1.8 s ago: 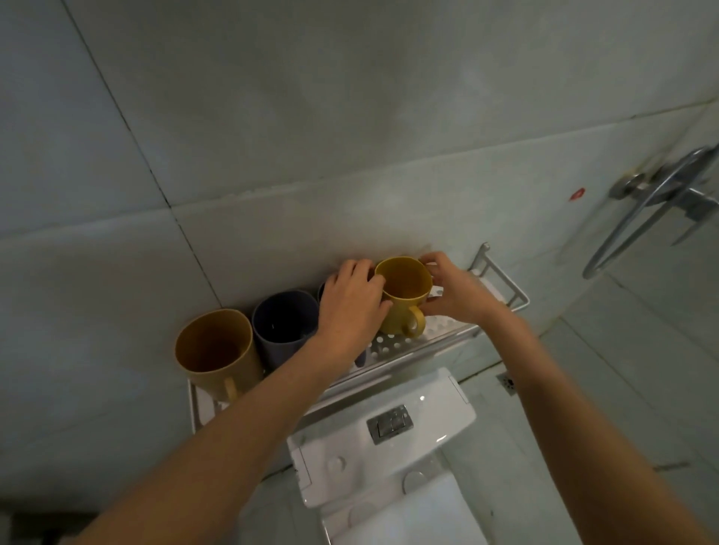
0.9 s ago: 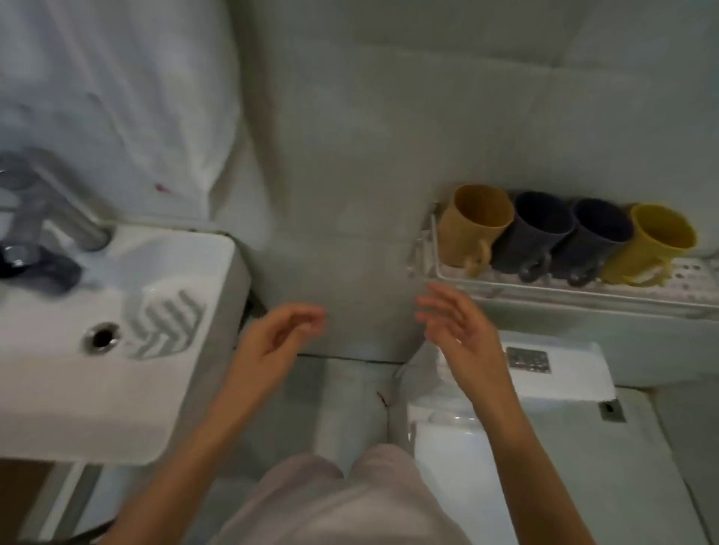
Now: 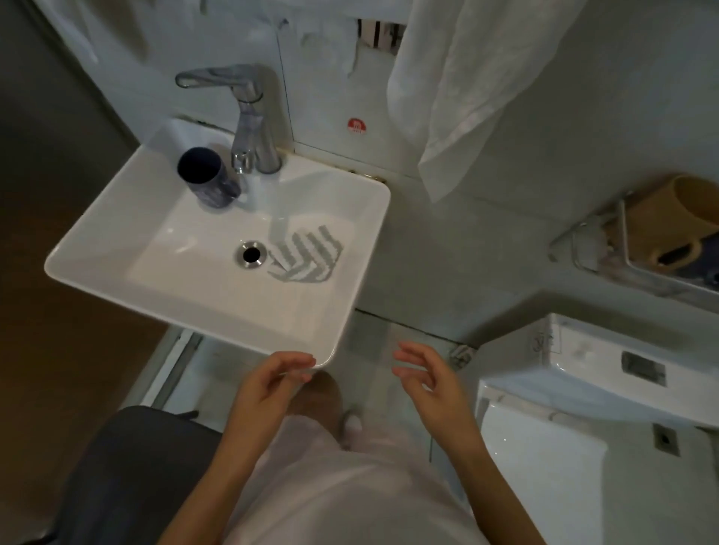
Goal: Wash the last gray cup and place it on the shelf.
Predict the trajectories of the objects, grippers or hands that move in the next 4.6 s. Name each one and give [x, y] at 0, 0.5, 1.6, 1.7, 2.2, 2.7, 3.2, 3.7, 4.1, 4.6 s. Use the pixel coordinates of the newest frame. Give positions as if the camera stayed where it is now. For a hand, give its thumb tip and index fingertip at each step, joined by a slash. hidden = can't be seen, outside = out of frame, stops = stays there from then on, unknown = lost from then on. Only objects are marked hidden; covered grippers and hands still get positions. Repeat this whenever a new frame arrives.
gray mug: [209, 178] [209, 178] [212, 174] [217, 173] [229, 194] [253, 201] [252, 205] [253, 207] [255, 207] [264, 208]
gray and white striped cloth: [306, 255] [306, 255] [306, 255] [306, 255] [306, 255] [292, 263] [307, 226] [336, 231] [180, 268] [180, 268]
left hand: [307, 371]/[314, 362] [220, 307]/[235, 296] [205, 180]/[213, 165] [216, 182]/[218, 176] [213, 180]/[218, 187] [218, 184]/[226, 190] [219, 186]/[224, 193] [219, 189]/[229, 194] [221, 192]/[230, 196] [228, 196]/[241, 198]
right hand: [401, 371]/[396, 345] [319, 308]/[305, 281] [218, 210]/[200, 196] [221, 208]/[203, 196] [263, 206]/[246, 198] [291, 262]/[310, 234] [345, 198]/[355, 187] [363, 224]/[385, 203] [256, 130]/[253, 115] [179, 88]/[180, 67]

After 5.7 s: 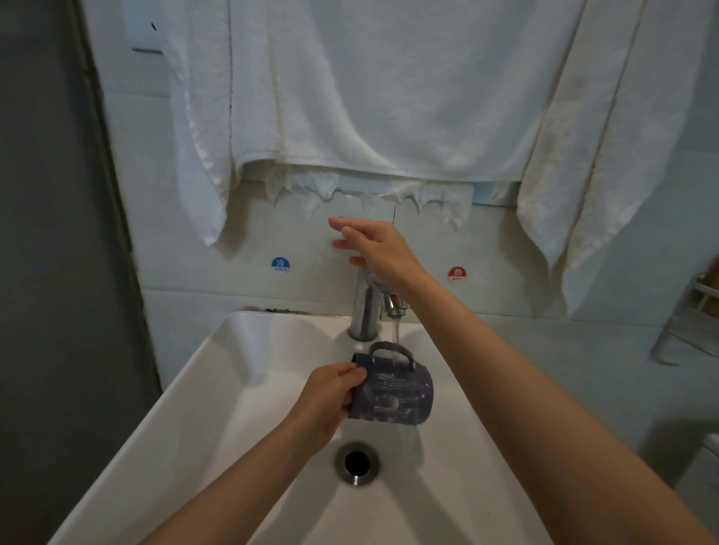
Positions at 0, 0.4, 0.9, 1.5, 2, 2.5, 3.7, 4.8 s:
gray mug: [391, 389] [392, 400] [403, 408] [397, 406] [394, 409] [389, 409] [391, 397] [389, 394]
left hand: [362, 370]/[376, 373] [361, 373]/[374, 375] [389, 366]/[378, 355] [396, 356]/[404, 362] [383, 376]/[396, 370] [380, 371]/[394, 371] [374, 369]/[384, 352] [368, 377]/[382, 357]
right hand: [343, 229]/[333, 218] [380, 239]/[362, 243] [411, 366]/[398, 368] [404, 366]/[389, 353] [409, 383]/[386, 367] [404, 385]/[383, 367] [394, 354]/[389, 359] [400, 361]/[391, 355]

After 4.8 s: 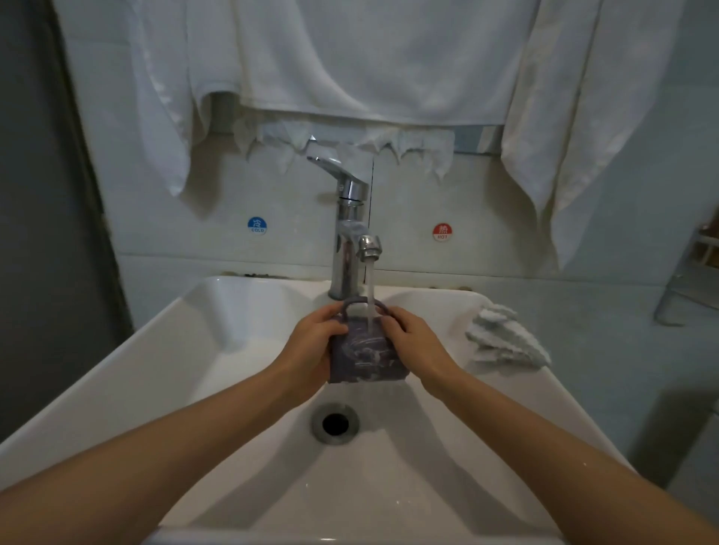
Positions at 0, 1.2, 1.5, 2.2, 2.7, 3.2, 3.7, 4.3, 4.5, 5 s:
gray mug: [366, 348] [374, 339] [378, 342] [373, 369] [376, 380] [385, 382] [375, 384] [380, 393] stops
left hand: [343, 329]/[359, 310] [356, 338]/[364, 296] [374, 366]/[360, 294] [365, 389]/[359, 332] [376, 404]/[375, 350] [371, 410]/[375, 360] [370, 408]/[377, 376] [371, 414]/[377, 366] [374, 409]/[374, 365] [374, 415]/[371, 356]
right hand: [378, 314]/[370, 310] [383, 309]/[380, 315] [398, 308]/[386, 329] [386, 386]/[385, 338] [379, 402]/[371, 343] [365, 412]/[343, 355] [366, 414]/[351, 355] [363, 421]/[344, 361] [381, 419]/[366, 348] [382, 369]/[361, 356]

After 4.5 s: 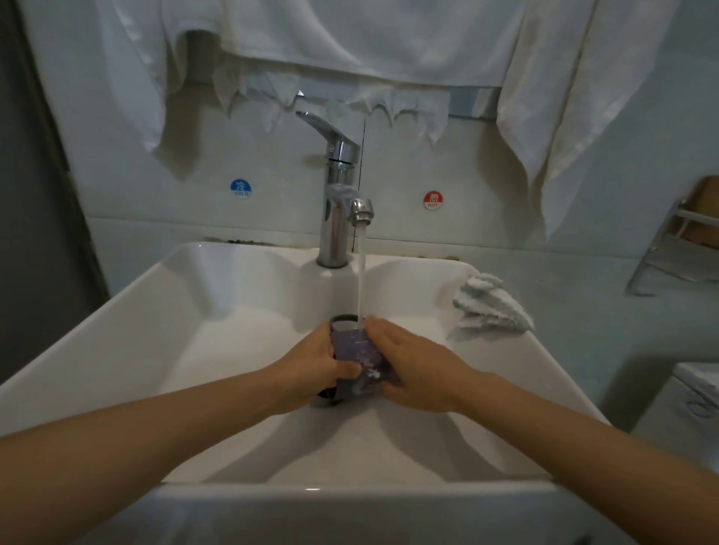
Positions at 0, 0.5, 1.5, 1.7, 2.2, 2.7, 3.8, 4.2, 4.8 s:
left hand: [363, 371]/[363, 330] [362, 376]/[360, 321] [366, 380]/[347, 308] [368, 379]/[349, 307] [367, 379]/[347, 309] [367, 380]/[348, 307] [369, 378]/[345, 307] [367, 380]/[347, 311] [366, 378]/[352, 315]
right hand: [370, 380]/[355, 313] [371, 332]/[350, 321] [358, 336]/[358, 332] [363, 326]/[366, 330] [381, 341]/[368, 329] [382, 344]/[371, 333] [379, 337]/[368, 330] [379, 342]/[366, 331] [392, 337]/[368, 331]

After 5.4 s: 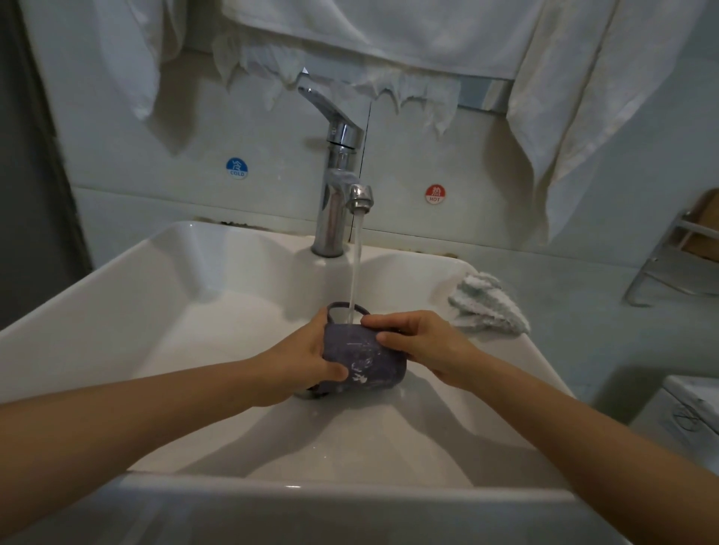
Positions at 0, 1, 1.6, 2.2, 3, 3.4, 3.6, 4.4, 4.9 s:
gray mug: [364, 356] [372, 355] [369, 355] [369, 356] [348, 340] [343, 329] [345, 328] [338, 332] [340, 335]
left hand: [351, 374]/[347, 314] [363, 371]/[340, 297] [361, 370]/[337, 296] [361, 370]/[335, 296] [341, 355]/[322, 297] [336, 343]/[312, 283] [335, 345]/[312, 290] [322, 349]/[322, 295] [328, 349]/[318, 292]
right hand: [376, 338]/[360, 317] [370, 338]/[362, 311] [363, 340]/[358, 299] [366, 330]/[358, 298] [340, 317]/[340, 290] [335, 310]/[335, 290] [345, 295]/[336, 283] [342, 323]/[356, 298] [347, 321]/[352, 300]

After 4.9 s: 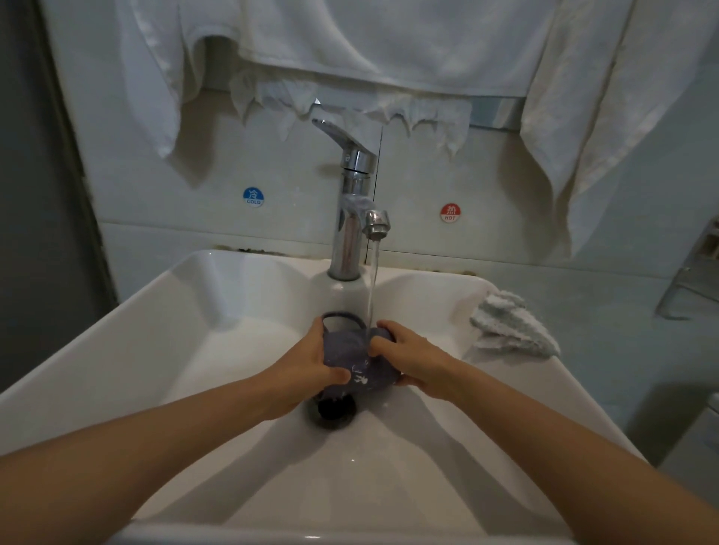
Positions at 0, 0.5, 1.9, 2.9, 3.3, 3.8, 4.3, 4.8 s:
gray mug: [359, 360] [361, 359] [350, 359] [348, 362] [370, 318] [365, 319] [362, 320] [368, 323]
left hand: [349, 375]/[336, 316] [361, 379]/[327, 317] [373, 339]/[329, 312] [349, 335]/[344, 303] [368, 339]/[355, 264] [366, 340]/[352, 271] [362, 338]/[348, 272] [365, 346]/[357, 272]
right hand: [367, 346]/[371, 323] [368, 355]/[362, 319] [360, 398]/[366, 336] [362, 397]/[367, 343] [374, 337]/[375, 285] [361, 311]/[363, 281] [366, 319]/[365, 282] [366, 318]/[361, 289]

